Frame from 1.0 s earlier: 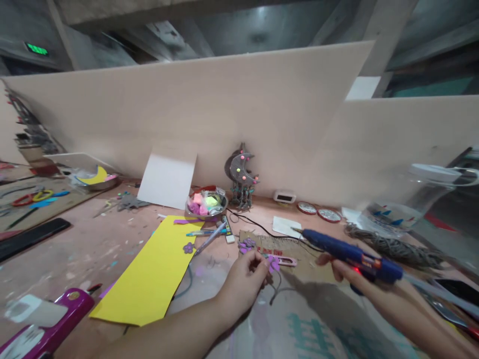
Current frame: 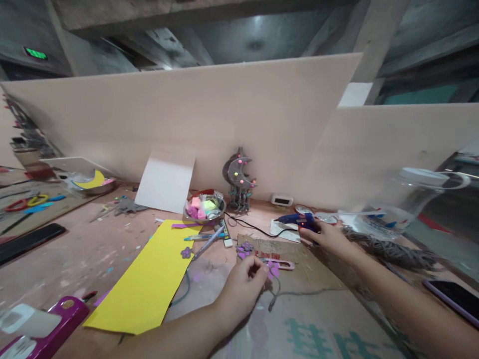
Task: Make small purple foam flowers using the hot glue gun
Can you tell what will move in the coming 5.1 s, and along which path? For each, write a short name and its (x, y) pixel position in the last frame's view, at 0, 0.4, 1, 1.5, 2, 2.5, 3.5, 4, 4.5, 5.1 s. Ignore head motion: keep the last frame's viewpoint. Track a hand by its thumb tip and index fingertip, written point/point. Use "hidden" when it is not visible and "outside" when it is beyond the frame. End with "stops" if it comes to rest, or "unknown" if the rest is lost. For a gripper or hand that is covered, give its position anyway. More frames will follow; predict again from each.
purple foam flower: (273, 268) (269, 263) (270, 265) (277, 282) (276, 275) (276, 272) (279, 281) (284, 286) stops
piece of gray twine: (276, 294) (276, 294) (278, 278) (284, 272) hidden hidden hidden (276, 274) stops
left hand: (268, 268)/(266, 276) (265, 263)/(262, 273) (266, 264)/(263, 275) (274, 277)/(269, 286) (274, 272)/(268, 283) (271, 270)/(268, 281) (276, 278)/(272, 288) (280, 286)/(279, 297) stops
right hand: (302, 228)/(306, 228) (294, 266)/(305, 270) (280, 282)/(281, 299) (289, 272)/(288, 277) (301, 269)/(299, 262) (284, 278)/(278, 260) (284, 283)/(279, 286) (288, 277)/(288, 301) (283, 282)/(285, 290) (286, 280)/(286, 295)

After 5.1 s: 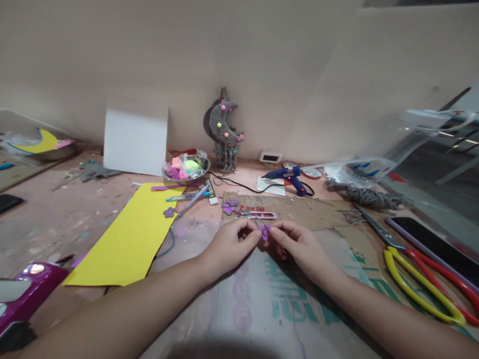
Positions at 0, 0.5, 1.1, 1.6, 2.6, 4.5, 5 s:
pink utility knife: (260, 214) (260, 214) (260, 214) (260, 214) (260, 214) hidden (308, 276)
left hand: (262, 232)/(261, 240) (257, 226)/(260, 215) (257, 229)/(262, 227) (261, 231)/(259, 239) (262, 232)/(262, 239) (257, 226)/(258, 213) (256, 224)/(256, 213)

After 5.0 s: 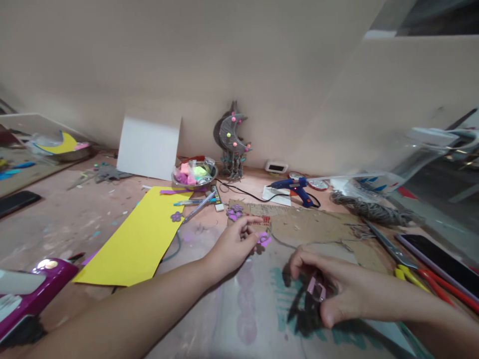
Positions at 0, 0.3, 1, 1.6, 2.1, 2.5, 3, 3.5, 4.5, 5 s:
purple foam flower: (265, 238) (264, 240) (266, 243) (266, 243) (267, 244) (268, 239) (268, 238) (274, 243) (272, 247) (271, 244)
pink utility knife: (317, 288) (297, 260) (288, 245) (286, 247) (291, 237) (286, 233) (277, 228) stops
left hand: (263, 233)/(262, 222) (262, 233)/(263, 222) (263, 237)/(266, 225) (263, 239)/(268, 227) (263, 238)/(267, 226) (266, 233)/(265, 225) (266, 237)/(267, 226) (274, 249)/(283, 235) (268, 241)/(270, 245) (265, 239)/(265, 246)
right hand: (320, 324)/(299, 283) (298, 260)/(292, 265) (291, 247)/(278, 237) (287, 249)/(275, 241) (292, 240)/(279, 230) (291, 237)/(285, 232) (272, 234)/(270, 242) (275, 234)/(275, 247) (273, 236)/(274, 249) (273, 237)/(273, 249)

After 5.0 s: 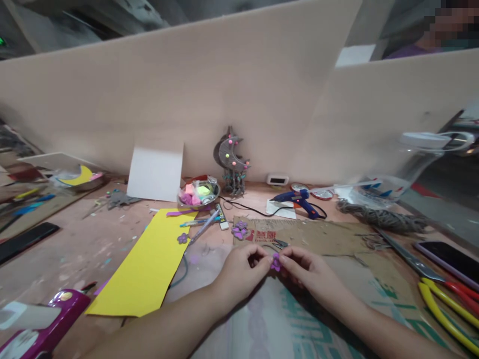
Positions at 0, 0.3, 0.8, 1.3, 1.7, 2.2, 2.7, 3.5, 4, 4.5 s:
right hand: (278, 255)/(279, 268) (277, 256)/(281, 269) (276, 256)/(279, 269) (276, 259)/(279, 270) (277, 258)/(280, 273) (278, 256)/(282, 270) (277, 261)/(279, 272) (287, 247)/(286, 261) (280, 255)/(280, 263) (277, 259)/(282, 277)

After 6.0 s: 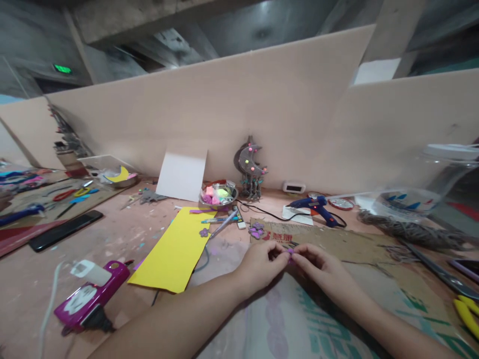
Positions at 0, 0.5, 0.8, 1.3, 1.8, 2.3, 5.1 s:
purple foam flower: (290, 254) (292, 255) (278, 228) (241, 227) (257, 255) (260, 259) hidden
left hand: (288, 255)/(290, 261) (290, 255)/(290, 259) (279, 229)/(275, 236) (242, 226)/(238, 231) (257, 255)/(251, 260) (265, 263)/(265, 258) unknown
right hand: (291, 255)/(291, 259) (294, 252)/(296, 266) (300, 247)/(300, 253) (302, 255)/(296, 253) (303, 260)/(294, 257) (303, 264)/(293, 261) (297, 261)/(293, 265)

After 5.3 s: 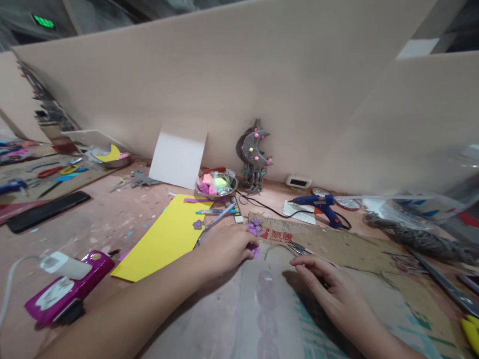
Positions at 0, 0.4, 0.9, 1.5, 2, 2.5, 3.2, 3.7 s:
purple foam flower: (254, 251) (252, 247) (253, 249) (252, 246) (252, 244) (254, 247) (297, 279) (296, 277)
pink utility knife: (305, 252) (305, 252) (305, 252) (305, 252) (313, 256) (313, 251) (328, 256) (328, 256)
left hand: (256, 256)/(257, 251) (251, 241)/(257, 246) (261, 246)/(264, 247) unknown
right hand: (298, 266)/(291, 269) (298, 267)/(291, 269) (297, 267)/(290, 269) (308, 262)/(299, 262) (322, 248)/(318, 245) (316, 254)/(311, 252) (305, 272)/(301, 282) (299, 274)/(297, 282)

